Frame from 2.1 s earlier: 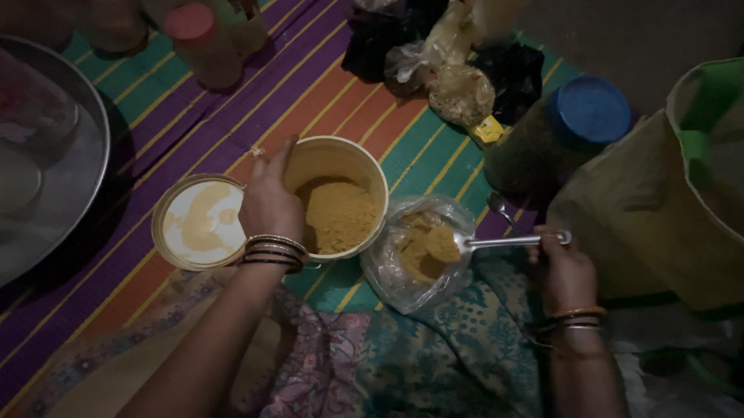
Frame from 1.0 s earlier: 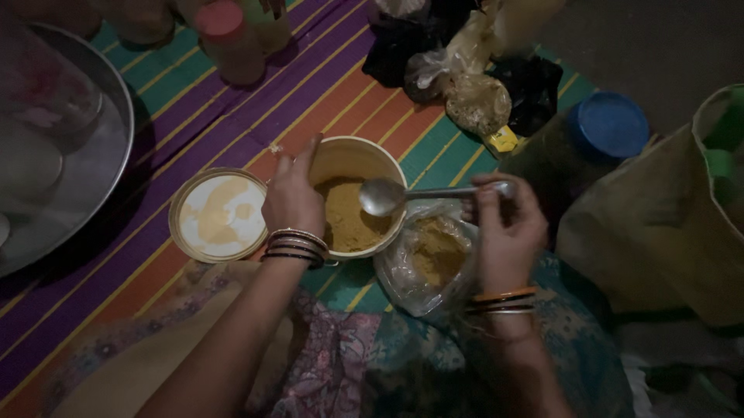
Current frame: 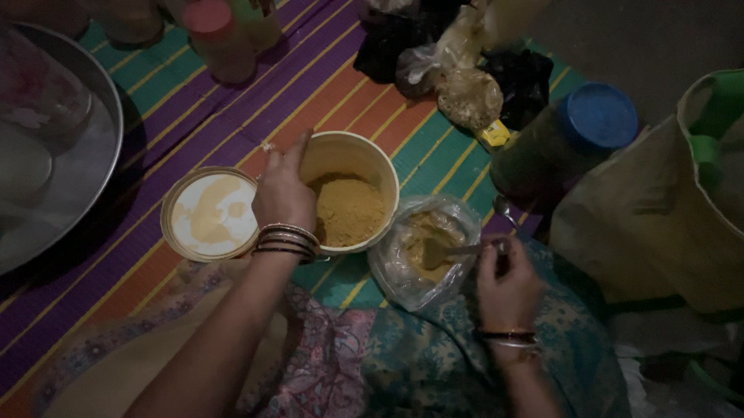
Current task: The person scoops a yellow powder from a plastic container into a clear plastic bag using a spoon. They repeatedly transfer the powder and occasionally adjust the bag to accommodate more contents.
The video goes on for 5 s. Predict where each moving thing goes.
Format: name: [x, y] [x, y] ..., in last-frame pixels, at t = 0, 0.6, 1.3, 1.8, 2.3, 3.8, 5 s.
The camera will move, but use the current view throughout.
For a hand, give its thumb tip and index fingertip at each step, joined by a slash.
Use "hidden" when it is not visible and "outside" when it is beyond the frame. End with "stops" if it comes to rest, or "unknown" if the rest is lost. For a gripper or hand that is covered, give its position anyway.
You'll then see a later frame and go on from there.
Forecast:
metal spoon: [460, 250] [456, 250] [492, 248] [472, 195] [436, 189] [452, 251] [473, 249]
right hand: [493, 248]/[493, 242] [486, 243]/[479, 239] [539, 246]/[533, 243] [537, 194]/[530, 186] [493, 189]/[487, 176] [474, 277]/[468, 255] [511, 239]/[502, 238]

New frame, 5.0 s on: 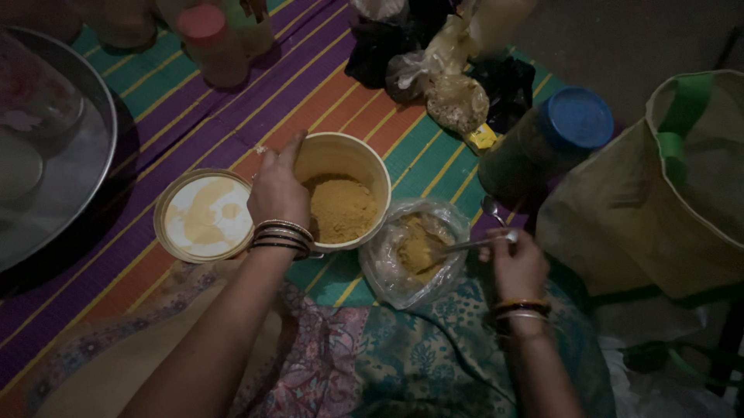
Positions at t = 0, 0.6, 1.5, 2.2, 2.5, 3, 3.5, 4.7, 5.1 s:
metal spoon: [463, 246] [495, 233] [488, 205] [457, 250] [465, 250] [446, 261] [444, 273] [468, 271] [468, 252]
clear plastic bag of yellow powder: [415, 252] [415, 252] [415, 252] [427, 256] [430, 260] [424, 260] [419, 263] [427, 246] [425, 245]
left hand: [293, 183]/[301, 132] [298, 186]/[301, 131] [296, 183]/[298, 133] [415, 197]/[410, 181] [424, 213]/[419, 212] [432, 215]/[440, 194] [447, 228]/[453, 216] [448, 211]/[462, 185] [400, 268]/[410, 224]
right hand: [499, 236]/[491, 236] [545, 226]/[537, 224] [538, 211]/[530, 204] [465, 259]/[465, 246] [472, 257]/[471, 245] [459, 276]/[458, 260] [450, 286]/[442, 265] [471, 279]/[471, 263] [485, 257]/[485, 249]

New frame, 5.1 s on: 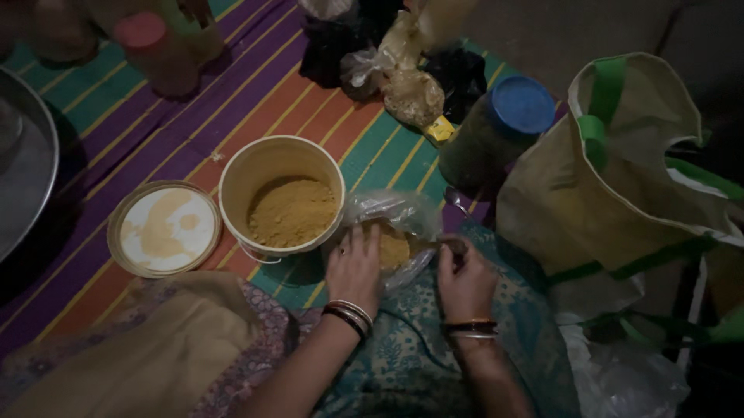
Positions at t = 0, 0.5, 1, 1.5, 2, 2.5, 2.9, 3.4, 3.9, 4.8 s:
metal spoon: [428, 243] [427, 227] [430, 222] [427, 228] [423, 229] [430, 228] [431, 226] [432, 226] [436, 221] [345, 181]
clear plastic bag of yellow powder: [393, 239] [394, 235] [390, 233] [385, 237] [384, 238] [394, 236] [390, 234] [388, 233] [378, 235] [378, 235]
left hand: [366, 264]/[372, 220] [383, 245]/[387, 192] [392, 270]/[378, 188] [381, 274]/[361, 207] [372, 277]/[362, 216] [375, 242]/[403, 204] [365, 243]/[381, 212] [361, 265]/[375, 242] [266, 171]/[254, 130] [256, 176]/[253, 136]
right hand: [444, 246]/[445, 238] [447, 229]/[450, 221] [451, 215]/[448, 212] [447, 220]/[444, 218] [447, 220]/[444, 217] [443, 220]/[440, 218] [452, 219]/[449, 217] [458, 217]/[456, 215] [469, 217]/[468, 214] [374, 187]/[368, 172]

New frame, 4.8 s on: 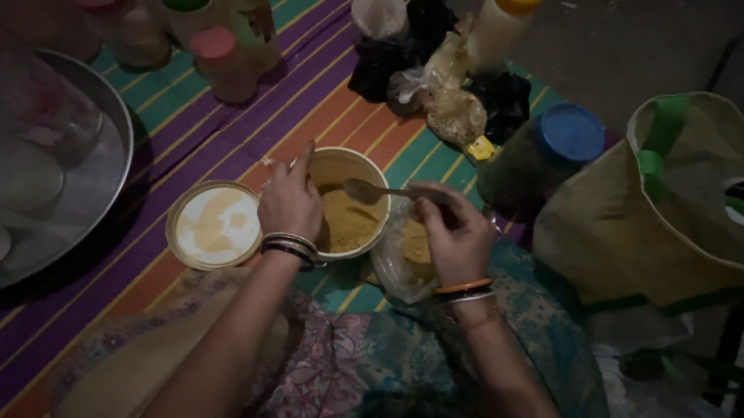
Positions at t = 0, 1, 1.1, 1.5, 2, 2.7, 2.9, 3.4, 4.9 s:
metal spoon: [398, 193] [451, 234] [452, 238] [464, 240] [483, 210] [486, 195] [471, 218] [441, 241] [454, 241]
left hand: [308, 181]/[308, 143] [303, 187]/[309, 142] [302, 187]/[310, 143] [301, 187]/[310, 143] stops
right hand: [426, 200]/[421, 185] [476, 235]/[474, 226] [476, 235]/[473, 228] [493, 235]/[492, 232] [523, 209]/[519, 201] [522, 198]/[524, 190] [498, 219]/[498, 211] [460, 258]/[455, 242] [472, 231]/[472, 227]

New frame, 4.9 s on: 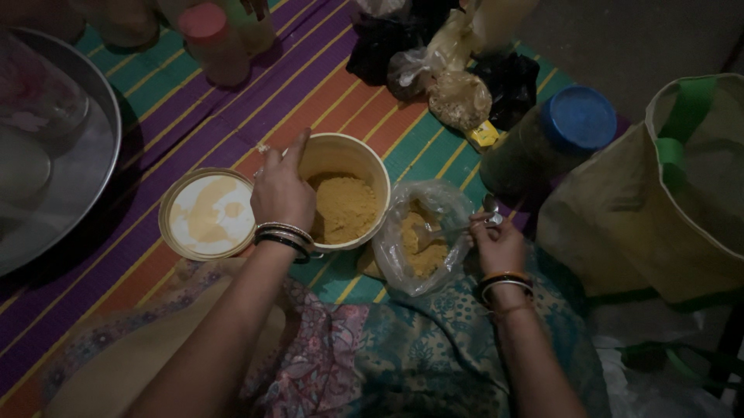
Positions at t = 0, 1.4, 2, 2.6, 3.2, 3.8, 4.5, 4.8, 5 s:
metal spoon: [456, 230] [425, 185] [437, 232] [429, 247] [455, 237] [474, 231] [403, 180] [424, 177] [488, 188]
right hand: [475, 220]/[474, 216] [463, 188]/[468, 174] [450, 245]/[446, 225] [449, 266]/[444, 251] [479, 225]/[476, 223] [510, 219]/[508, 221] [443, 176]/[441, 163] [467, 170]/[467, 160] [530, 180]/[526, 175]

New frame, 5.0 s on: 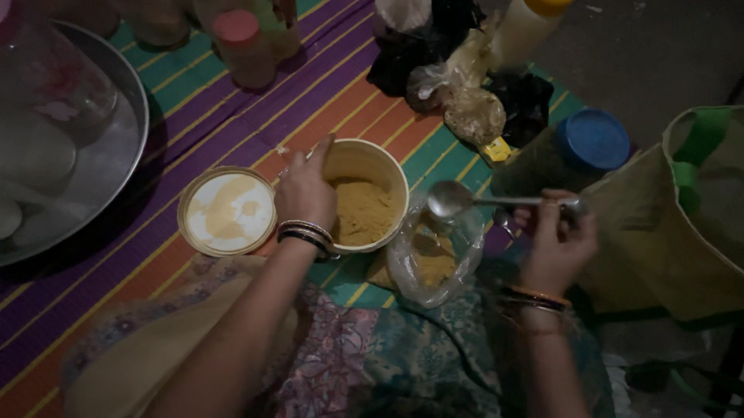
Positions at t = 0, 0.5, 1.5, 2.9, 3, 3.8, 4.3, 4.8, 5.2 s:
metal spoon: [505, 201] [460, 242] [463, 247] [501, 219] [489, 196] [487, 230] [446, 254] [462, 257] [457, 255]
right hand: [546, 195]/[543, 191] [480, 244]/[478, 232] [490, 245]/[487, 240] [551, 216]/[542, 212] [542, 196]/[534, 188] [523, 226]/[522, 219] [461, 272]/[457, 256] [482, 259]/[485, 248] [479, 246]/[480, 242]

